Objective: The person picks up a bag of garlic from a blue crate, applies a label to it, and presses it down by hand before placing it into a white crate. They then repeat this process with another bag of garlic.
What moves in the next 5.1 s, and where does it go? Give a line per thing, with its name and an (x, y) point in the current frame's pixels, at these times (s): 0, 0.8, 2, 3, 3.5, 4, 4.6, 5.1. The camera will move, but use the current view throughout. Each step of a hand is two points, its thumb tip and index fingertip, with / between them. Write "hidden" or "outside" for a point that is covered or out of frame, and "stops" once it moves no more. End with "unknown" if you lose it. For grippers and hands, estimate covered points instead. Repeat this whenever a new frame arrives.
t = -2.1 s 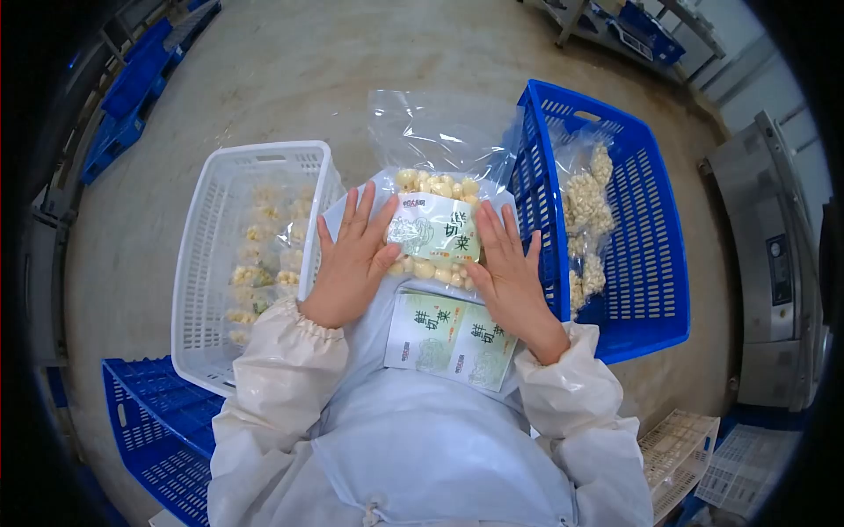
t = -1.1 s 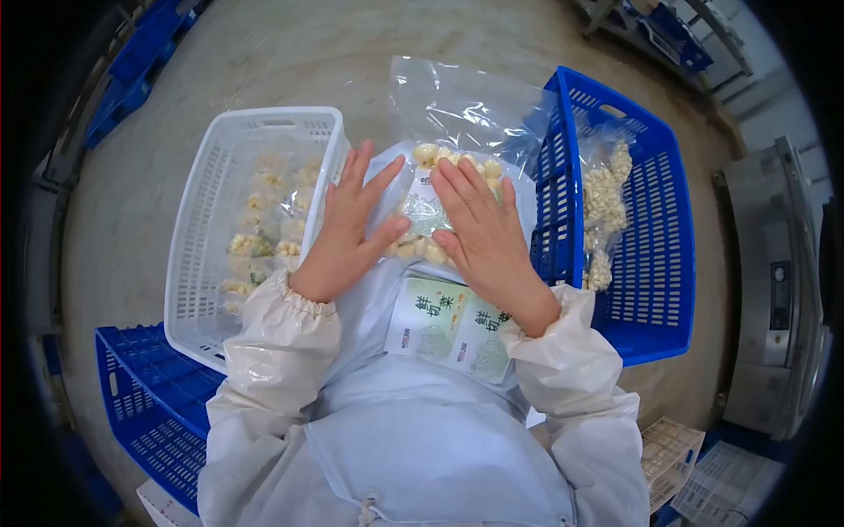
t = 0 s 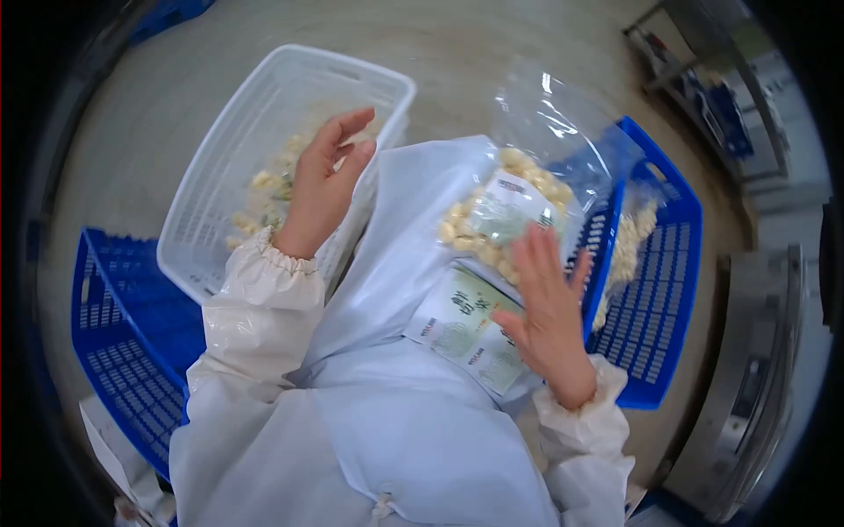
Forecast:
clear bag of peeled garlic: (514, 208) (536, 237) (203, 259) hidden hidden hidden hidden hidden
clear bag of peeled garlic: hidden hidden hidden (627, 255) (623, 245) (651, 245) (591, 210) (544, 217)
left hand: (375, 147)/(375, 111) (574, 134)/(582, 132) (168, 258)/(171, 255) (449, 152)/(453, 151) (488, 159)/(490, 154) (482, 155)/(483, 147) (556, 151)/(556, 140) (517, 195)/(500, 151)
right hand: (488, 315)/(517, 241) (505, 332)/(533, 274) (604, 244)/(600, 224) (624, 277)/(617, 281) (621, 256)/(609, 257) (658, 260)/(651, 261) (554, 252)/(559, 227) (506, 334)/(528, 310)

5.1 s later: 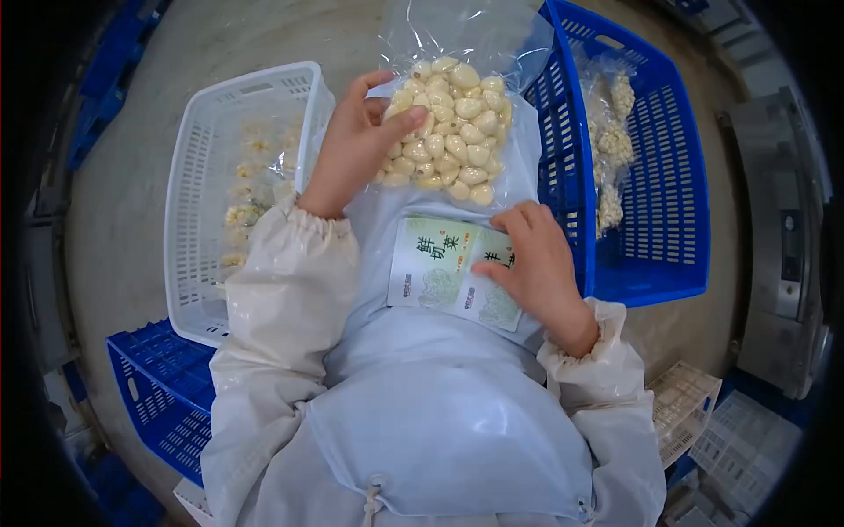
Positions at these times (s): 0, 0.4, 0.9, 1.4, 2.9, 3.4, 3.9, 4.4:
clear bag of peeled garlic: (448, 121) (492, 103) stops
label backing sheet: (456, 271) (458, 281) (478, 202) (427, 163) (431, 152) (460, 181) (469, 280) (469, 280)
green and white label: (429, 263) (428, 272) (457, 169) (423, 111) (429, 102) (405, 125) (218, 113) (491, 144)
green and white label: (491, 285) (491, 294) (513, 248) (457, 227) (461, 230) (476, 224) (497, 309) (497, 309)
left hand: (422, 115)/(394, 81) (346, 110)/(334, 91) (334, 121)/(314, 82) (454, 166)/(469, 140) (448, 174)/(460, 158) (353, 130)/(361, 123) (177, 143)/(202, 122) (440, 201)/(448, 163)
right hand: (487, 263)/(498, 229) (488, 275)/(505, 260) (537, 203)/(529, 187) (474, 175)/(473, 162) (469, 179)/(469, 166) (505, 177)/(504, 166) (535, 237)/(543, 217) (554, 160)/(537, 164)

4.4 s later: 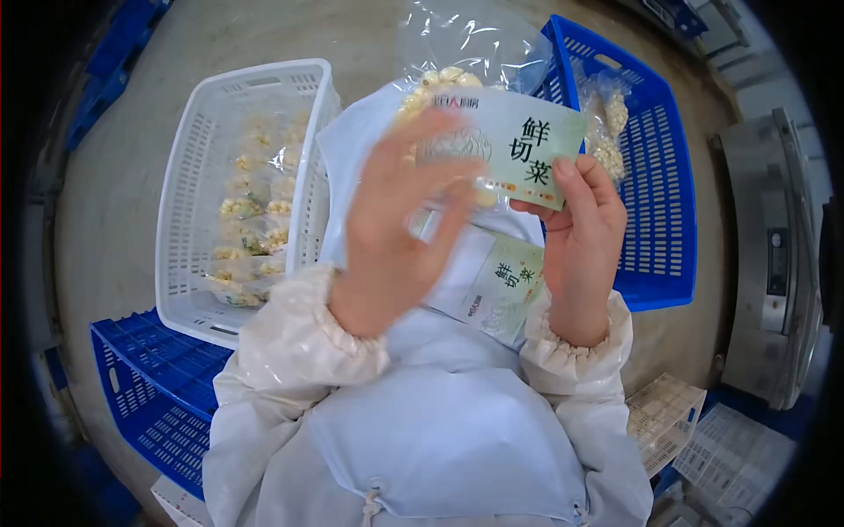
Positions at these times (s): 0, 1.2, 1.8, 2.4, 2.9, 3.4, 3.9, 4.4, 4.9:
clear bag of peeled garlic: (448, 84) (448, 84) (447, 94) (449, 113) (448, 120) (441, 122) (497, 140) (258, 8) (212, 94)
green and white label: (504, 145) (448, 152) (452, 122) (440, 145) (442, 147) (428, 141) (489, 159) (253, 33) (213, 106)
left hand: (460, 189)/(474, 153) (396, 154)/(414, 119) (430, 155)/(441, 106) (442, 161)/(420, 98) (403, 172)/(404, 105) (376, 88)/(368, 34) (484, 31)/(485, 34) outside (184, 64)/(184, 64)
right hand: (563, 160)/(547, 164) (487, 167)/(512, 155) (435, 179)/(424, 138) (452, 176)/(461, 113) (474, 177)/(488, 113) (450, 181)/(464, 111) (462, 176)/(496, 116) (512, 155)/(521, 125) (490, 146)/(502, 120)

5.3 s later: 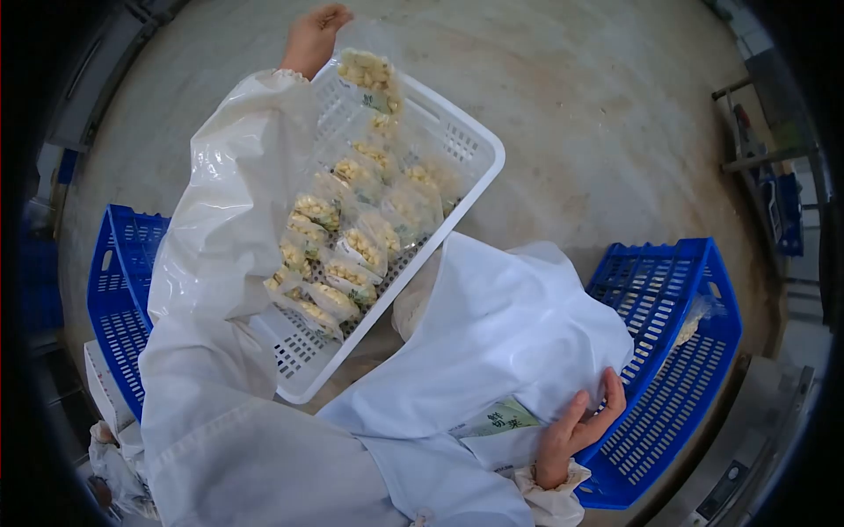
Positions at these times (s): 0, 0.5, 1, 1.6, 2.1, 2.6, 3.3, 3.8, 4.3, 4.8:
clear bag of peeled garlic: (369, 79) (373, 106) (392, 123) stops
clear bag of peeled garlic: hidden hidden hidden (627, 343) (627, 343) (626, 343) (714, 437) (617, 484) stops
label backing sheet: (508, 448) (508, 448) (508, 448) (508, 448) (508, 448) (508, 448) (508, 448) (508, 448) (523, 465) (603, 372)
green and white label: (365, 99) (370, 124) hidden hidden hidden hidden hidden hidden hidden hidden
green and white label: (509, 470) (509, 470) (509, 470) (509, 470) (509, 470) (509, 470) (509, 470) (509, 470) (530, 475) (578, 394)
left hand: (348, 17)/(346, 16) (356, 57)/(354, 59) (424, 58)/(428, 41) (585, 336)/(595, 315) (595, 324)/(595, 301) (598, 332)/(600, 310) (569, 328)/(586, 303) (529, 372)/(545, 344) (529, 383)/(545, 355) (547, 471)/(576, 458)
right hand: (588, 394)/(613, 375) (587, 394)/(612, 376) (625, 423)/(635, 397) (630, 390)/(621, 391) (618, 336)/(614, 346) (628, 345)/(618, 343) (718, 442)/(717, 417) (607, 438)/(626, 434) (557, 489)/(564, 483) (608, 444)/(607, 435)

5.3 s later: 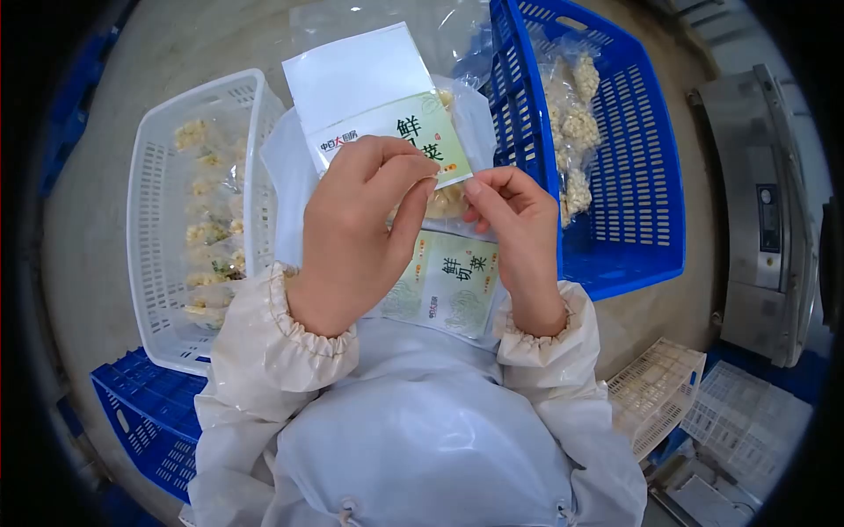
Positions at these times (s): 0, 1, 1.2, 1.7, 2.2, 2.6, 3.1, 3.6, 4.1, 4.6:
label backing sheet: (376, 112) (366, 101) (366, 101) (374, 96) (382, 91) (383, 113) (422, 311) (408, 308) stops
green and white label: (389, 142) (376, 139) (373, 137) (371, 139) (376, 135) (352, 153) (131, 160) (391, 173) (397, 149) (388, 161)
left hand: (418, 188)/(428, 170) (419, 198)/(424, 188) (412, 199)/(414, 186) (377, 186)/(372, 170) (396, 202)/(397, 189) (290, 161)/(300, 154) (100, 208)/(116, 189) (391, 250)/(393, 219) (328, 167)/(333, 124) (322, 175)/(330, 132)
right hand: (470, 182)/(466, 179) (447, 191)/(443, 186) (437, 198)/(435, 191) (427, 194)/(420, 188) (421, 199)/(418, 193) (451, 194)/(450, 191) (516, 277)/(516, 273) (444, 167)/(439, 166) (468, 144)/(455, 146) (449, 166)/(473, 139)

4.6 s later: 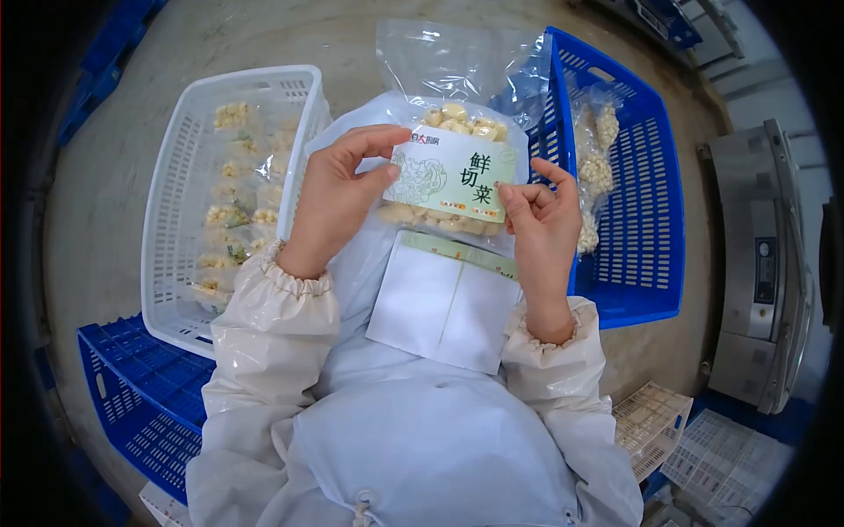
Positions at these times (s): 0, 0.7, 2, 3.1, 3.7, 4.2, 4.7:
clear bag of peeled garlic: (448, 161) (448, 161) (444, 163) (434, 161) (273, 64) (217, 101) (268, 119)
green and white label: (450, 174) (447, 172) (443, 171) (435, 178) (289, 88) (219, 110) hidden
left hand: (393, 172)/(408, 137) (395, 180)/(400, 140) (415, 192)/(411, 130) (458, 47)/(472, 17) outside (193, 74)/(197, 69) (251, 86)/(251, 85)
right hand: (503, 186)/(523, 168) (523, 200)/(548, 177) (477, 205)/(482, 147) (461, 226)/(463, 149) (571, 177)/(564, 153) (551, 166)/(544, 154) (578, 152)/(578, 142)

